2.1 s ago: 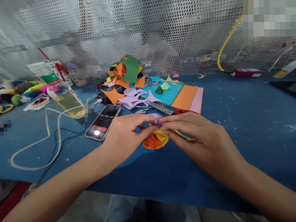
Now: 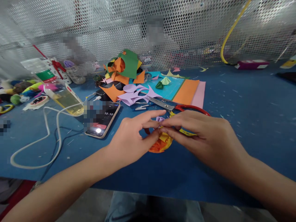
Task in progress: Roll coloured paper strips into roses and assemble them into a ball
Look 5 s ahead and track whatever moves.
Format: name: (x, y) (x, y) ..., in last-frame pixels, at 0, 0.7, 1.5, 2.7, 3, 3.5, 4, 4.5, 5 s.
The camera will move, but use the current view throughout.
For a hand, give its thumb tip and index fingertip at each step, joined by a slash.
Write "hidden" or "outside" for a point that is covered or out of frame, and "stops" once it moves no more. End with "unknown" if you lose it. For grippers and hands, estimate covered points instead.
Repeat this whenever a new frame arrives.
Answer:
multicoloured paper rose ball: (159, 135) (160, 134) (159, 137) (158, 128) (158, 132) (163, 125) (147, 121) (150, 121) (157, 123)
left hand: (157, 131)/(167, 114) (163, 131)/(166, 125) (159, 134)/(164, 137) (160, 130)/(161, 133) (164, 135)/(158, 139) (138, 96)/(145, 102) (140, 98)/(152, 105) (141, 112)/(153, 102) (150, 119)/(161, 108)
right hand: (167, 127)/(160, 128) (170, 125)/(166, 129) (167, 128)/(165, 135) (169, 131)/(167, 134) (166, 137)/(162, 140) (185, 129)/(173, 132) (172, 133)/(158, 136) (164, 130)/(162, 130) (170, 126)/(175, 132)

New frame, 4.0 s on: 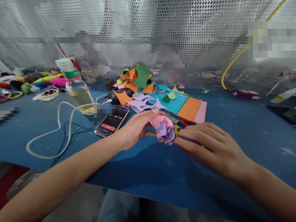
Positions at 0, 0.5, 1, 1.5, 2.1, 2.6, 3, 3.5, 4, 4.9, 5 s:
left hand: (159, 109)/(168, 116) (156, 120)/(167, 113) (161, 128)/(173, 120) (158, 121)/(165, 115) (156, 120)/(162, 115) (160, 124)/(164, 115) (165, 129)/(166, 124) (167, 132)/(166, 128) (165, 128)/(167, 126) (165, 132)/(167, 131) (165, 131)/(167, 131)
right hand: (184, 142)/(171, 144) (173, 139)/(170, 139) (178, 137)/(182, 142) (180, 137)/(175, 135) (174, 141)/(171, 134) (172, 142)/(170, 135) (173, 142)/(171, 136) (174, 141)/(171, 136) (174, 141)/(169, 134) (174, 140)/(166, 133) (174, 139)/(166, 133)

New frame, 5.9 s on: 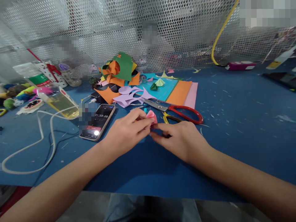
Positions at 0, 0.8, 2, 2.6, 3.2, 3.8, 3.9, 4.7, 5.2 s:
multicoloured paper rose ball: (150, 119) (152, 117) (154, 123) (151, 125) (150, 125) (154, 129) (154, 131) (155, 135) (156, 135)
left hand: (149, 124)/(154, 122) (151, 127)/(155, 122) (150, 126)/(150, 126) (148, 125)/(151, 122) (150, 130)/(152, 127) (153, 133)/(155, 133) (153, 132)/(154, 134) (155, 132)/(156, 139) (155, 131)/(158, 133)
right hand: (153, 130)/(155, 132) (157, 128)/(159, 134) (158, 132)/(161, 138) (158, 133)/(161, 139) (158, 131)/(159, 135) (161, 131)/(163, 139) (161, 131)/(163, 139) (162, 129)/(161, 132) (163, 127)/(172, 139)

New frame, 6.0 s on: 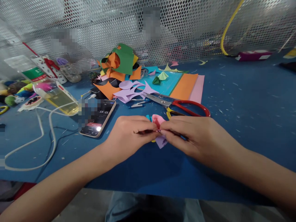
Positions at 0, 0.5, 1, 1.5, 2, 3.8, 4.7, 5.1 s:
multicoloured paper rose ball: (158, 131) (157, 128) (156, 125) (160, 121) (158, 125) (160, 147) (161, 145) (162, 136)
left hand: (160, 132)/(157, 136) (160, 130)/(159, 132) (164, 134)/(157, 133) (146, 118)/(147, 111) (154, 134)/(148, 124) (154, 148)/(153, 141) (156, 145)/(153, 142) (157, 140)/(154, 135)
right hand: (165, 129)/(164, 137) (166, 130)/(164, 133) (169, 131)/(163, 131) (185, 137)/(167, 137) (187, 139)/(167, 137) unknown

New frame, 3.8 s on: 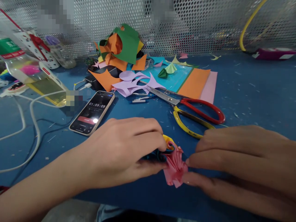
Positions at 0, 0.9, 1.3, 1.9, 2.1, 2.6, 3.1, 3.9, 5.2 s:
multicoloured paper rose ball: (172, 160) (173, 158) (181, 150) (189, 148) (189, 150) (175, 142) (175, 149) (164, 151) (159, 141)
left hand: (162, 161)/(162, 151) (167, 159)/(161, 152) (171, 155)/(169, 148) (169, 156)/(166, 149) (170, 152)/(166, 143) (168, 136)/(168, 125) (186, 173)/(183, 146) (165, 141)/(171, 142) (164, 138)/(165, 137)

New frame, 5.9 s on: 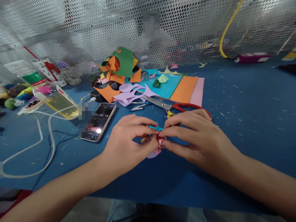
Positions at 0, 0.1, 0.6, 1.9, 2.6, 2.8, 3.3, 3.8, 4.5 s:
multicoloured paper rose ball: (154, 141) (153, 143) (156, 143) (158, 139) (154, 130) (154, 131) (154, 130) (157, 132) (160, 135)
left hand: (159, 136)/(158, 139) (159, 136)/(159, 139) (161, 136)/(163, 140) (158, 128)/(162, 126) (152, 116)/(152, 116) (152, 116)/(152, 117) (151, 116)/(152, 116) (153, 118)/(153, 117) (157, 123)/(156, 119)
right hand: (163, 137)/(161, 139) (164, 138)/(162, 141) (167, 133)/(171, 137) (162, 146)/(157, 123) (162, 143)/(156, 116) (162, 142)/(155, 115) (162, 145)/(159, 110) (163, 149)/(162, 106) (163, 157)/(158, 109)

